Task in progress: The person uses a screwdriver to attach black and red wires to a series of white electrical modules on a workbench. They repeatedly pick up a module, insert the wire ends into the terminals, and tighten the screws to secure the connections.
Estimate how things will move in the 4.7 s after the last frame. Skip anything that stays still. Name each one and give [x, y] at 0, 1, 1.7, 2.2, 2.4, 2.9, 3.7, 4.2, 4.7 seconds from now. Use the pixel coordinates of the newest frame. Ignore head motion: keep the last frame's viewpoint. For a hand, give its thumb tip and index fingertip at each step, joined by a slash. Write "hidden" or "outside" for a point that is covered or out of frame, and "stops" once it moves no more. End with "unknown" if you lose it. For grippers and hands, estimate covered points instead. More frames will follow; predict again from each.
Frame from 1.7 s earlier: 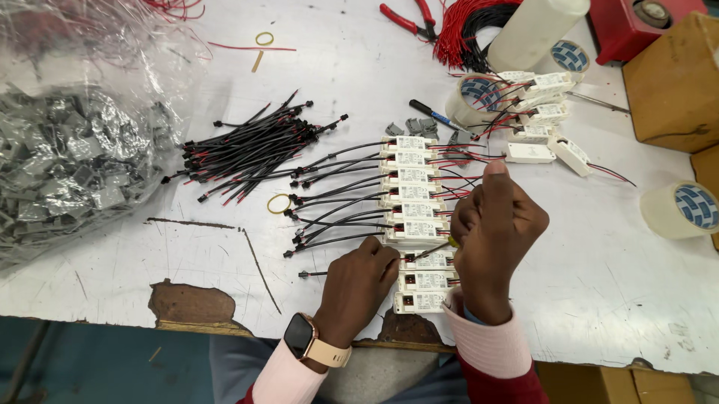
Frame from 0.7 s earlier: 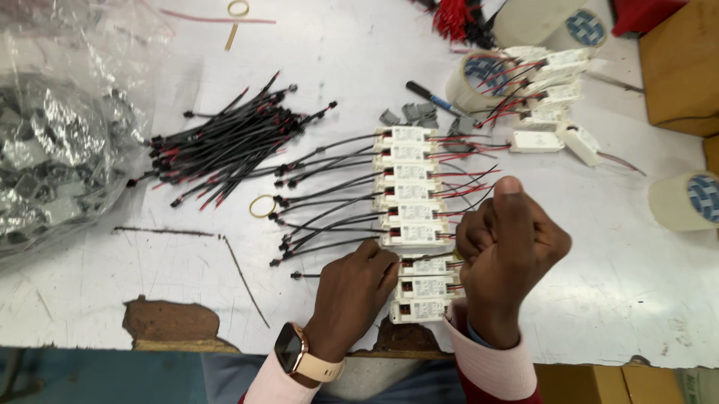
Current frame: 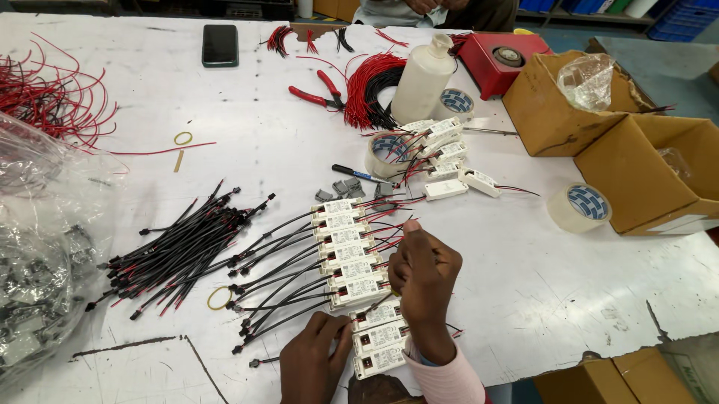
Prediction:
yellow-handled screwdriver: [394, 292] [390, 301] [391, 306] [382, 305] [376, 305] [388, 303] outside [550, 371] [513, 319]
black connector cable: [276, 358] [276, 357] [277, 359] [277, 360] [276, 361] [282, 351] [277, 344] [279, 344] [298, 330]
left hand: [349, 329]/[346, 322] [351, 333]/[349, 328] [351, 334]/[348, 330] [352, 334]/[348, 331] [351, 333]/[348, 331] [357, 326]/[350, 325] [351, 313]/[345, 312] [353, 312]/[346, 311] [236, 281]/[230, 271]
right hand: [414, 224]/[417, 269] [403, 248]/[401, 287] [429, 243]/[431, 289] [417, 242]/[421, 288] [412, 242]/[416, 289] [424, 244]/[419, 286] outside [503, 378]/[519, 403] [453, 302]/[478, 317]

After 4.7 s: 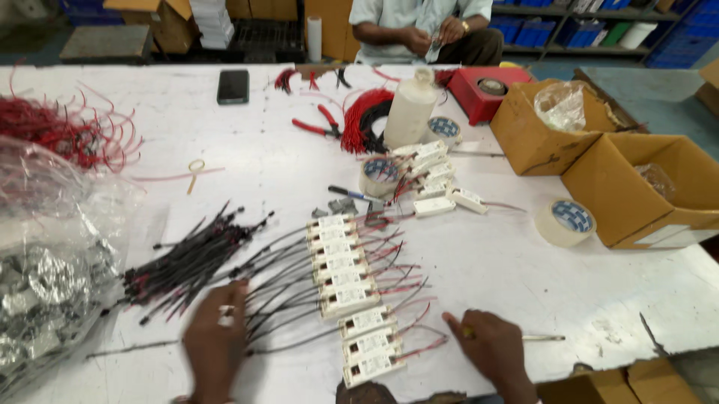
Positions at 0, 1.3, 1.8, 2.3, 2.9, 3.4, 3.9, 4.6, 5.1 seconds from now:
yellow-handled screwdriver: [508, 336] [509, 334] [454, 376] outside [425, 395] [377, 331] [368, 332] [358, 322] [361, 322]
black connector cable: hidden [73, 319] [293, 382] outside [290, 389] [275, 400] [275, 399] [271, 387] [273, 379]
left hand: [243, 295]/[238, 286] [49, 347]/[57, 345] [327, 372]/[328, 363] [352, 392]/[350, 372] [332, 369]/[332, 357] [338, 361]/[339, 348] [337, 359]/[338, 352] [336, 358]/[337, 354] [339, 371]/[335, 368]
right hand: [449, 318]/[474, 334] [446, 313]/[473, 328] [417, 361]/[414, 359] [374, 371]/[368, 365] [434, 337]/[424, 355] [413, 268]/[420, 315] [400, 265]/[406, 315] [389, 252]/[394, 302] [392, 261]/[398, 307]

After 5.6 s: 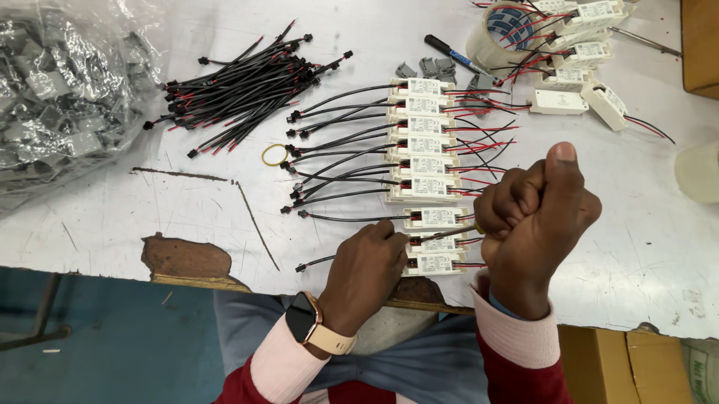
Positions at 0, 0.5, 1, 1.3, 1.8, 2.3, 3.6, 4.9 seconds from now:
yellow-handled screwdriver: [477, 227] [470, 233] [502, 252] [504, 264] [508, 286] [513, 311] [474, 346] [487, 324]
black connector cable: [337, 257] [340, 258] [343, 257] [357, 257] stops
black connector cable: hidden hidden hidden hidden [152, 206] [408, 292] [379, 288] [395, 317]
left hand: [402, 255]/[398, 253] [405, 257]/[398, 259] [408, 255]/[414, 243] [237, 137]/[231, 126] [238, 169]/[232, 161] [399, 308]/[392, 288] [406, 288]/[414, 290] [430, 330]/[431, 313]
right hand: [572, 149]/[541, 213] [551, 169]/[524, 225] [606, 200]/[575, 250] [659, 257]/[627, 306] [571, 252]/[546, 293] [490, 258]/[465, 247] [461, 300]/[454, 303] [449, 307]/[450, 311]

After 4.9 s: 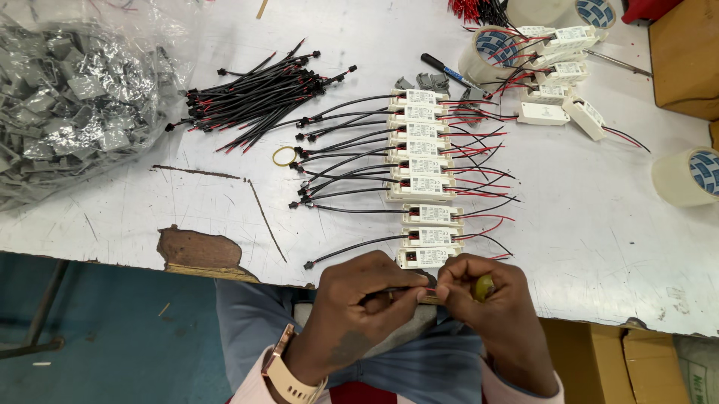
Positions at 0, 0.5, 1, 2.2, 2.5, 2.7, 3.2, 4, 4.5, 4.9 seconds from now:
yellow-handled screwdriver: [472, 299] [497, 255] [471, 249] [441, 233] [447, 232] [449, 228] [444, 235] [459, 240] [525, 281] [563, 305]
white electrical module: [430, 237] [430, 237] [430, 237] [430, 237] [430, 237] [430, 237] [430, 237] [430, 237] [430, 216] [433, 232]
white electrical module: [427, 257] [428, 252] [426, 254] [423, 254] [425, 252] [426, 251] [426, 253] [423, 252] [427, 238] [428, 255]
black connector cable: [355, 245] [355, 245] [355, 245] [355, 245] [355, 245] [355, 245] [355, 245] [355, 245] [340, 229] [349, 239]
black connector cable: [388, 291] [374, 270] [373, 272] [324, 283] [322, 282] [322, 280] [324, 281] [321, 274] [327, 244] [329, 260]
left hand: [418, 297]/[419, 282] [399, 260]/[398, 253] [397, 259]/[394, 255] [400, 260]/[393, 258] [399, 257]/[392, 257] [399, 254]/[392, 256] [401, 256]/[395, 256] [401, 253]/[401, 247] [409, 253]/[410, 230] [412, 278]/[415, 240]
right hand: [437, 284]/[439, 288] [648, 230]/[582, 280] [554, 201]/[528, 263] [502, 187]/[486, 247] [511, 183]/[502, 240] [514, 181]/[506, 239] [502, 200]/[493, 251] [506, 189]/[488, 239] [595, 246]/[562, 296] [519, 245]/[530, 277]

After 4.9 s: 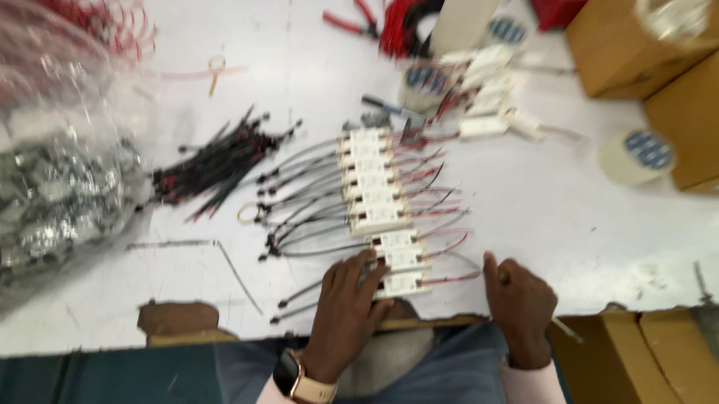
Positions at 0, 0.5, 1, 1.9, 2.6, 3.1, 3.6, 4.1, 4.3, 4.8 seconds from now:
white electrical module: [395, 239] [395, 242] [397, 245] [359, 130] [367, 136] [360, 133] stops
white electrical module: [400, 260] [399, 262] [401, 263] [366, 147] [369, 154] [363, 148] stops
white electrical module: [402, 283] [403, 285] [403, 285] [372, 165] [369, 169] [364, 164] stops
white electrical module: [483, 127] [483, 127] [483, 127] [483, 127] [483, 127] [486, 127] [524, 193] [529, 199] [529, 199] hidden
white electrical module: [522, 123] [522, 123] [522, 123] [522, 123] [522, 123] [522, 123] [522, 123] [534, 153] [531, 173] [550, 182]
white electrical module: [485, 105] [485, 105] [485, 105] [485, 105] [485, 105] [485, 105] [485, 105] [483, 131] [488, 135] [488, 135]
black connector cable: [322, 250] [320, 253] [313, 258] hidden hidden [301, 138] stops
black connector cable: [318, 284] [320, 292] [320, 291] hidden hidden [296, 157] stops
black connector cable: [309, 306] [310, 310] [310, 308] hidden hidden [296, 174] stops
left hand: [389, 309]/[384, 272] [406, 303]/[393, 251] [404, 307]/[396, 269] [366, 189]/[359, 131] [366, 179]/[374, 119] [472, 140]/[476, 117] [523, 185]/[525, 173] [530, 154]/[525, 149] [524, 174]/[524, 165] [538, 209]/[538, 204]

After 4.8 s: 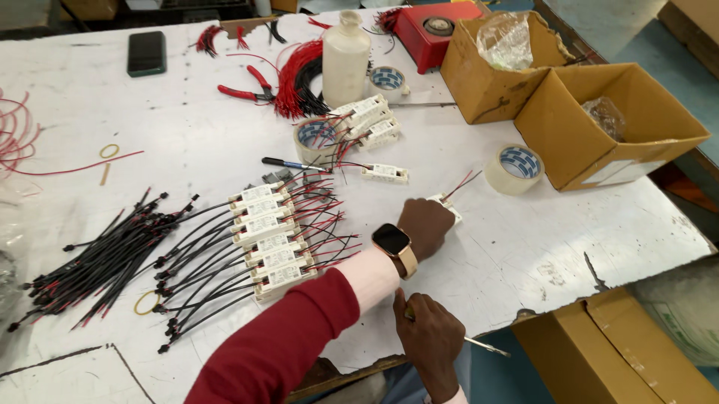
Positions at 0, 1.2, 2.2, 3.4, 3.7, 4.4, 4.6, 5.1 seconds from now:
yellow-handled screwdriver: [452, 333] [450, 334] [358, 361] [343, 362] outside outside [340, 397] [345, 392]
white electrical module: hidden [444, 225] [330, 348] [294, 358] [271, 380] [308, 347] stops
white electrical module: [440, 208] [433, 213] [321, 331] [285, 339] [266, 357] [286, 335] stops
left hand: [439, 234]/[438, 229] [439, 241]/[433, 217] [308, 375]/[304, 338] [7, 356]/outside outside [243, 401]/[247, 381] outside/[253, 392] outside/[270, 390]
right hand: [398, 289]/[413, 318] [402, 306]/[410, 314] [333, 360]/[327, 336] [301, 358]/[299, 333] outside/[235, 370] outside [298, 389]/[292, 376] [301, 380]/[300, 374]

